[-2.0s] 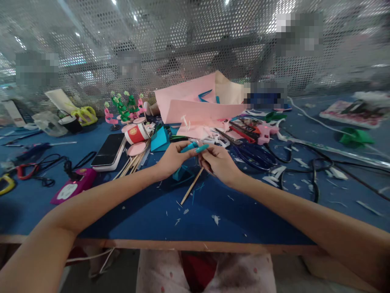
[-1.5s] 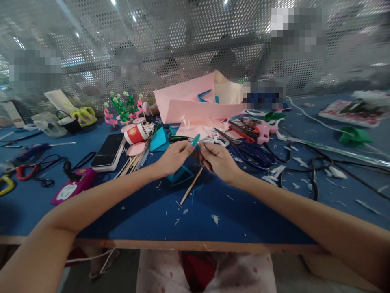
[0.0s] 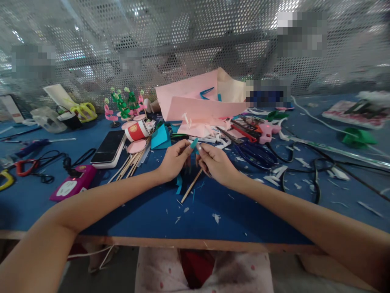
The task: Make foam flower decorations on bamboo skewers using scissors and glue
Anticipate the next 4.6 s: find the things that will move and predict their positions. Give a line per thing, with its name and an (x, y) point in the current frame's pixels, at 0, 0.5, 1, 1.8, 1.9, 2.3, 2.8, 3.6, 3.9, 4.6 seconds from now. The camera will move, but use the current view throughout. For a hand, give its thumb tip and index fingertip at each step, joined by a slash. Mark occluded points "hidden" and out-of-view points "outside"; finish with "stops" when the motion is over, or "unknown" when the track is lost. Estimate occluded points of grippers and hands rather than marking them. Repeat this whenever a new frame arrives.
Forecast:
left hand: (195, 146)/(193, 153) (195, 146)/(192, 154) (195, 146)/(192, 154) (194, 145)/(191, 151) (194, 145)/(191, 151) (193, 145)/(189, 153) (192, 147)/(190, 154) (200, 147)/(193, 154) (199, 147)/(192, 153) (203, 155)/(194, 156)
right hand: (196, 146)/(199, 160) (196, 147)/(199, 162) (195, 148)/(199, 162) (196, 149)/(200, 163) (196, 149)/(200, 163) (196, 150)/(200, 163) (196, 150)/(200, 163) (197, 150)/(200, 162) (198, 148)/(201, 161) (208, 140)/(205, 152)

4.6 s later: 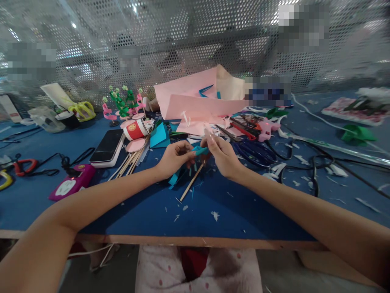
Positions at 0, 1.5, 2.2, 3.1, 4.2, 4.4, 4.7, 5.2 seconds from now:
teal foam strip: (194, 154) (194, 150) (190, 150) (185, 164) (192, 164) stops
left hand: (202, 153)/(193, 154) (200, 151)/(191, 153) (191, 143)/(191, 152) (195, 146)/(196, 145) (192, 146)/(189, 156) (192, 146)/(190, 154) (194, 148)/(188, 158) (191, 145)/(185, 156)
right hand: (207, 138)/(204, 150) (207, 132)/(198, 151) (198, 142)/(199, 157) (196, 144)/(201, 159) (198, 147)/(205, 159) (198, 147)/(203, 160) (197, 147)/(204, 160) (201, 143)/(206, 156)

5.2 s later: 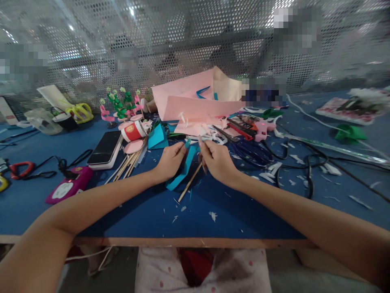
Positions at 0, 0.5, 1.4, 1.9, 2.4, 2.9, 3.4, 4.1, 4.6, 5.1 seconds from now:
teal foam strip: (188, 164) (187, 166) (186, 169) (183, 169) (183, 170) (185, 172) (185, 174) (192, 168) (191, 167) (193, 161)
large dark blue-handled scissors: (241, 147) (241, 147) (241, 147) (241, 147) (241, 147) (241, 147) (241, 147) (238, 144) (236, 143) (228, 145)
left hand: (188, 146)/(182, 157) (191, 147)/(189, 156) (188, 150)/(184, 159) (185, 152)/(184, 159) (184, 152)/(182, 159) (189, 154)/(182, 162) (189, 157)/(183, 165) (195, 153)/(188, 154) (191, 147)/(186, 140) (185, 142)/(182, 144)
right hand: (199, 143)/(204, 157) (195, 148)/(202, 159) (186, 155)/(198, 164) (186, 157)/(194, 164) (186, 157)/(195, 164) (187, 159)/(191, 165) (185, 167)/(192, 169) (197, 142)/(206, 146) (246, 156)/(246, 155) (233, 151)/(237, 153)

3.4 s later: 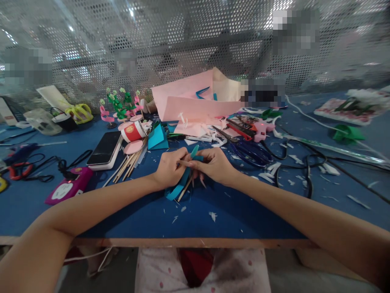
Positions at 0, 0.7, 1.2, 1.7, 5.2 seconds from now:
teal foam strip: (185, 174) (192, 168) (190, 167) (193, 162) (197, 164)
large dark blue-handled scissors: (241, 148) (237, 145) (235, 143) (227, 145) hidden
left hand: (189, 157)/(183, 165) (195, 153)/(188, 154) (191, 148)/(186, 140) (185, 143)/(182, 145) (187, 148)/(183, 147)
right hand: (185, 167)/(191, 169) (197, 142)/(205, 147) (245, 156)/(245, 156) (233, 151)/(236, 153) unknown

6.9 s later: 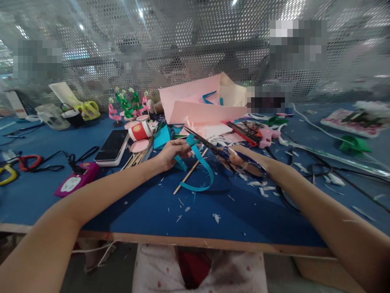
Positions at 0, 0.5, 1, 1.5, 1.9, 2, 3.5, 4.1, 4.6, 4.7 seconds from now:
teal foam strip: (204, 164) (204, 165) (204, 165) (204, 165) (204, 165) (204, 165) (205, 173) (197, 167) (203, 169) (201, 165)
large dark blue-handled scissors: (222, 151) (222, 152) (222, 152) (222, 153) (223, 153) (222, 152) (213, 143) stops
left hand: (191, 145)/(188, 147) (192, 146)/(190, 149) (192, 146)/(190, 149) (191, 147)/(189, 150) (191, 146)/(188, 150) (191, 146)/(188, 150) (205, 162)/(203, 160) (197, 158)/(197, 140) (197, 148)/(197, 141) (200, 149)/(202, 138)

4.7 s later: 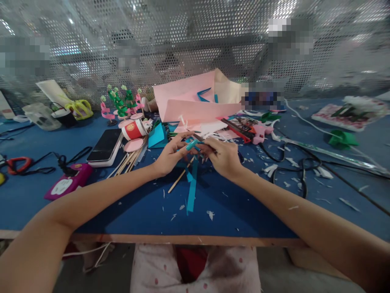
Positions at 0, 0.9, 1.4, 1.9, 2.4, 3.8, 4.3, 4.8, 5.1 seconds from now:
teal foam strip: (194, 163) (192, 155) (190, 151) (190, 148) (192, 151) (190, 148) (196, 144) (195, 147) (192, 148)
left hand: (193, 147)/(195, 135) (195, 155)/(197, 144) (192, 150)/(189, 135) (190, 145)/(186, 136) (195, 156)/(190, 137) (196, 158)/(192, 132) (196, 160)/(198, 147) (192, 153)/(198, 146) (192, 151)/(187, 131)
right hand: (200, 144)/(199, 150) (197, 155)/(203, 159) (192, 153)/(200, 151) (207, 134)/(188, 143) (196, 142)/(195, 145) (196, 142)/(194, 144) (206, 134)/(199, 131) (199, 140)/(197, 141) (196, 143)/(193, 146)

